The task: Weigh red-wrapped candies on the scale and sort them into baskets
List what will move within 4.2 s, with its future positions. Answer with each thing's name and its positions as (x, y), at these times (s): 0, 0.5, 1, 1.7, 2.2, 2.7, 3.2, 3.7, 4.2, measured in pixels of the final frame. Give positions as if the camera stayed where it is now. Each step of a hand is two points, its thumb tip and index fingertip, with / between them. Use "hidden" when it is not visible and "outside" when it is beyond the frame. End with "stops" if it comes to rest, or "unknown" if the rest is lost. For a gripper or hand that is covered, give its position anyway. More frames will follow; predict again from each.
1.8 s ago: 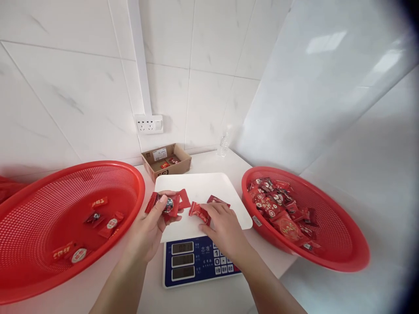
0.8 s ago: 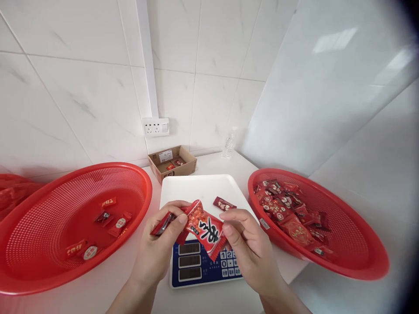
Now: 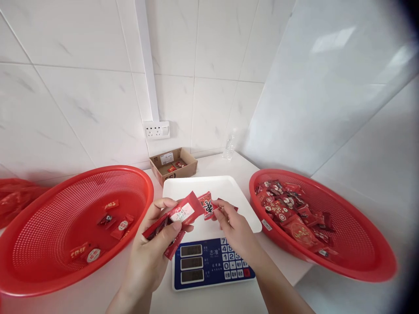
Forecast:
red candy packet with white label: (184, 212) (203, 233) (214, 239) (215, 244) (223, 242) (211, 261) (206, 251) (208, 258) (209, 258)
dark red candy packet with round picture: (161, 230) (174, 242) (175, 250) (184, 252) (186, 253) (182, 256) (185, 262) hidden hidden
left hand: (183, 217)/(172, 207) (202, 236)/(195, 216) (188, 228)/(190, 215) (211, 246)/(212, 236) (208, 251)/(209, 264) (209, 248)/(197, 270) (218, 259)/(218, 267) (211, 259)/(222, 267) (230, 280)/(233, 265)
right hand: (216, 208)/(211, 204) (217, 232)/(220, 248) (231, 236)/(235, 255) (233, 238)/(223, 250) (235, 227)/(237, 252) (218, 247)/(227, 259) (212, 266)/(204, 257) (222, 269)/(226, 258) (232, 244)/(235, 251)

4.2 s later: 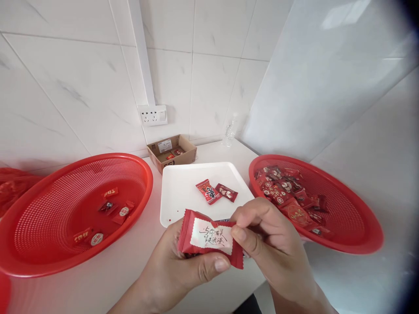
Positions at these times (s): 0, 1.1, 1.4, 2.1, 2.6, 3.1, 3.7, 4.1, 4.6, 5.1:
red candy packet with white label: (211, 237) (217, 241) (218, 243) (207, 257) (223, 242) (221, 241) (218, 242) (219, 246) (217, 253) (215, 254)
dark red candy packet with round picture: hidden (185, 251) (183, 250) (180, 246) (180, 247) (179, 248) (181, 250) (187, 265) (186, 276) (184, 277)
left hand: (233, 257)/(236, 243) (220, 254)/(218, 218) (221, 257)/(221, 233) (198, 258)/(207, 206) (194, 216)/(201, 185) (212, 249)/(216, 230) (201, 236)/(209, 236) (200, 233)/(209, 238) (197, 234)/(204, 246) (195, 232)/(202, 244)
right hand: (235, 224)/(237, 230) (220, 245)/(218, 231) (221, 250)/(216, 236) (267, 251)/(221, 218) (234, 247)/(237, 242) (226, 260)/(223, 230) (232, 247)/(219, 241) (232, 245)/(222, 243) (237, 247)/(224, 249) (236, 243)/(225, 248)

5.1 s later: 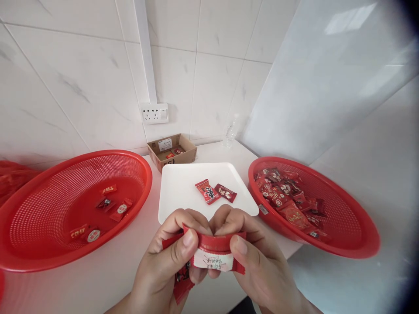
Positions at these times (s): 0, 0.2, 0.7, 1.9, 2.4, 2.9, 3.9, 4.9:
red candy packet with white label: (214, 253) (214, 255) (209, 224) (189, 266) (208, 235) (219, 235) (214, 237) (209, 239)
dark red candy packet with round picture: (181, 276) (182, 276) (185, 254) hidden hidden (172, 249) (162, 247) (171, 239)
left hand: (194, 230)/(201, 243) (194, 230)/(203, 243) (200, 221)/(207, 222) (196, 231)/(210, 212) (183, 226)/(197, 197) (211, 263)/(211, 231) (195, 255)/(208, 222) (198, 226)/(200, 228)
right hand: (236, 242)/(223, 247) (238, 248)/(225, 249) (226, 231)/(224, 232) (199, 267)/(184, 295) unknown

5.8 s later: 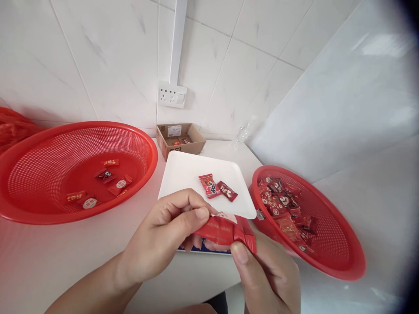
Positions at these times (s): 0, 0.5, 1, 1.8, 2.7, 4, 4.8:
red candy packet with white label: (221, 229) (228, 225) (232, 225) (230, 226) (233, 221) stops
dark red candy packet with round picture: (183, 228) (185, 234) (189, 232) (190, 231) (190, 223) (187, 219) (188, 218)
left hand: (207, 205)/(207, 223) (209, 225)/(219, 193) (212, 223)/(223, 191) (224, 233)/(229, 226) (213, 218)/(219, 185) (210, 213)/(217, 184) (215, 215)/(226, 197)
right hand: (232, 239)/(203, 238) (247, 219)/(241, 250) (248, 219)/(246, 252) (244, 230)/(232, 220) (243, 231)/(250, 213) (245, 232)/(266, 193) (245, 233)/(266, 197)

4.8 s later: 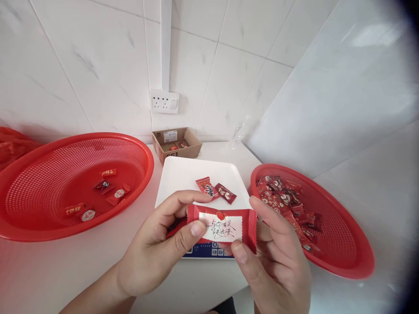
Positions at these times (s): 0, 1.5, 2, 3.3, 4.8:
dark red candy packet with round picture: (177, 228) hidden hidden (178, 240) (180, 236)
left hand: (205, 223)/(214, 203) (200, 212)/(203, 218) (204, 216)/(193, 239) (206, 239)/(216, 225) (208, 235)/(222, 230)
right hand: (236, 239)/(253, 201) (239, 228)/(238, 223) (243, 233)/(241, 221) (246, 232)/(235, 232) (235, 237)/(234, 234)

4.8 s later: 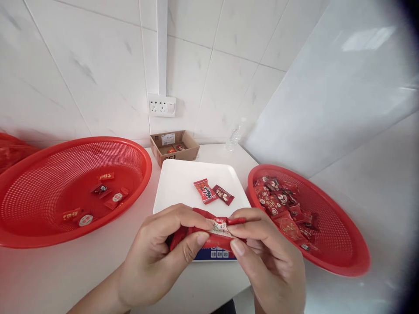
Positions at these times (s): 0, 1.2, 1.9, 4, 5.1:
red candy packet with white label: (219, 229) (209, 204) (217, 202) stops
dark red candy packet with round picture: (177, 237) (183, 211) (172, 200) (191, 202) (191, 202)
small red patterned candy packet: hidden hidden hidden (272, 215) (204, 203)
left hand: (205, 235)/(217, 230) (189, 198)/(184, 189) (185, 188)/(180, 181) (130, 239)/(129, 233) (126, 267)/(139, 253)
right hand: (231, 237)/(229, 234) (217, 208)/(209, 206) (231, 203)/(224, 195) (277, 216)/(264, 209) (214, 201)/(209, 187)

